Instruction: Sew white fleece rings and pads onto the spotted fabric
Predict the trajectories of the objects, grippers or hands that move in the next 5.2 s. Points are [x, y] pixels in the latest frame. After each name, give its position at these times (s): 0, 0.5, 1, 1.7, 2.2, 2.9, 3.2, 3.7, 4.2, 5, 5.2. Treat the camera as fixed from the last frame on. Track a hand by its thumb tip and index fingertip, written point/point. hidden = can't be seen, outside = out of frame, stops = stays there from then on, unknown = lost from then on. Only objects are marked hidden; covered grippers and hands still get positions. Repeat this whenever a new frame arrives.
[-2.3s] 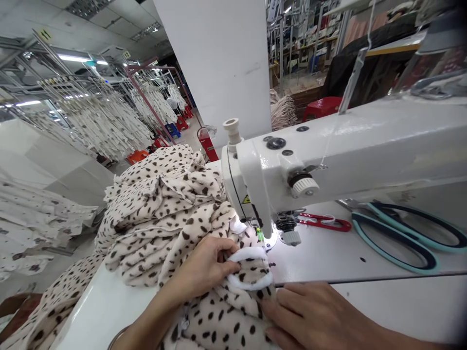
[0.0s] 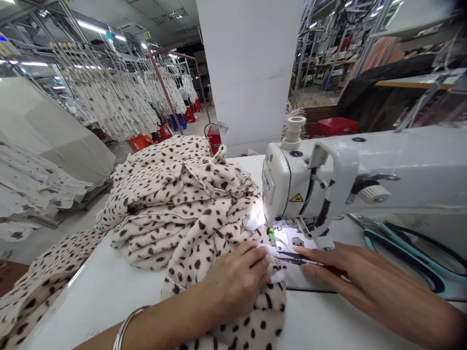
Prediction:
spotted fleece garment piece: [244, 323] [246, 308] [246, 309] [248, 312] [248, 308] [238, 305] [239, 303] [231, 304] [232, 301] [197, 296] [176, 342]
white fleece ring with spotted centre: [269, 259] [272, 247] [272, 245] [270, 241] [267, 238] [269, 233] hidden hidden hidden [260, 267] [251, 338]
red thread snips: [310, 262] [307, 251] [308, 250] [318, 251] [312, 250] [317, 246] [318, 251] [332, 245] hidden hidden hidden
left hand: [271, 273]/[276, 261] [272, 257]/[276, 249] [272, 254]/[278, 247] [269, 256]/[280, 253] [271, 255]/[281, 254] [272, 247]/[277, 245] [268, 247]/[279, 249] [269, 239]/[270, 244] [261, 235]/[270, 244] [250, 294]/[275, 288] outside
right hand: [307, 264]/[298, 257] [304, 247]/[323, 270] [303, 245]/[323, 266] [304, 246]/[333, 269] [302, 245]/[335, 265] [309, 243]/[336, 263] [302, 248]/[329, 267] [316, 236]/[321, 244] [327, 229]/[316, 226] [329, 227]/[316, 216] [329, 229]/[315, 217]

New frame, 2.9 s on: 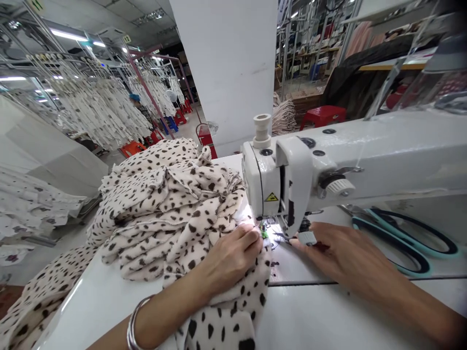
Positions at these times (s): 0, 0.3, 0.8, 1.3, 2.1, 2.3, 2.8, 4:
spotted fleece garment piece: [230, 311] [230, 309] [224, 310] [226, 307] [188, 307] outside outside outside
white fleece ring with spotted centre: [258, 233] hidden hidden hidden [250, 270] [243, 344] outside [229, 327]
red thread snips: [303, 242] [304, 247] [318, 239] hidden hidden hidden [345, 260] [345, 260]
left hand: [261, 247]/[267, 244] [257, 248]/[269, 248] [258, 239]/[261, 243] [251, 235]/[261, 244] [242, 298]/[266, 289] outside outside outside/[222, 301]
right hand: [297, 238]/[324, 256] [291, 244]/[318, 260] [304, 230]/[310, 238] [316, 222]/[306, 219] [317, 219]/[305, 209] [317, 222]/[304, 210] outside/[231, 326] outside

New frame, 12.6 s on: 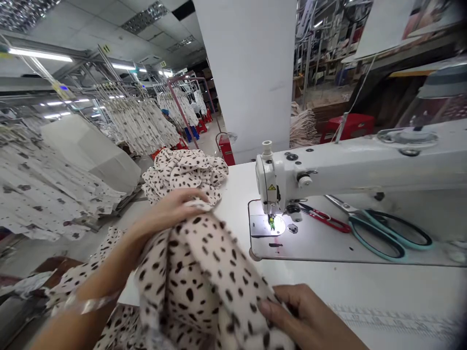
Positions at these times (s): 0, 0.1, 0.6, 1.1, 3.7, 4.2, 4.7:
spotted fleece garment piece: [204, 287] [210, 281] [220, 269] [228, 259] [214, 255] stops
left hand: [205, 210]/[208, 205] [235, 212]/[235, 200] [259, 237]/[261, 221] [267, 225]/[266, 218] unknown
right hand: [261, 300]/[272, 329] [275, 282]/[278, 281] [288, 289]/[270, 273] [286, 295]/[281, 279] unknown

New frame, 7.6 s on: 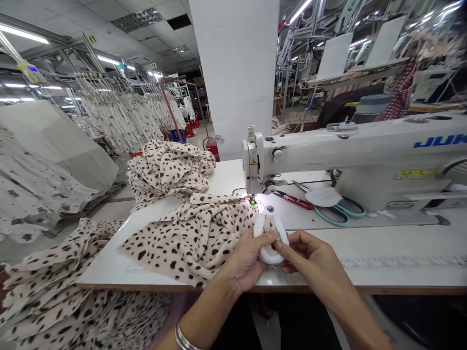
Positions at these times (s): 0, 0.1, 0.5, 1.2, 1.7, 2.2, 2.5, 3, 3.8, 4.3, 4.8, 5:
white fleece ring with spotted centre: [271, 238] [269, 238] [268, 241] [273, 255] [269, 244] [262, 257] [270, 254] [264, 236] [259, 237] [259, 232] [257, 233] [259, 236]
white fleece pad: hidden hidden hidden [270, 252] [260, 246] [262, 241] [263, 238] [265, 233] [259, 237] stops
left hand: [280, 229]/[277, 229] [283, 232]/[276, 230] [286, 243]/[273, 232] [297, 265]/[288, 237] [290, 255]/[269, 225] [258, 274]/[276, 229] [277, 257]/[272, 232] [265, 231]/[279, 228] [258, 218]/[259, 219] [247, 210]/[262, 215] [257, 218]/[267, 219] [261, 220]/[268, 217]
right hand: [273, 240]/[277, 247] [272, 240]/[278, 247] [270, 245]/[272, 247] [282, 264]/[276, 254] [283, 269]/[276, 265] [285, 257]/[286, 247] [275, 252]/[279, 253] [264, 254]/[265, 247] [265, 238]/[276, 254] [265, 232]/[275, 249] [265, 235]/[274, 252] [263, 249]/[262, 242]

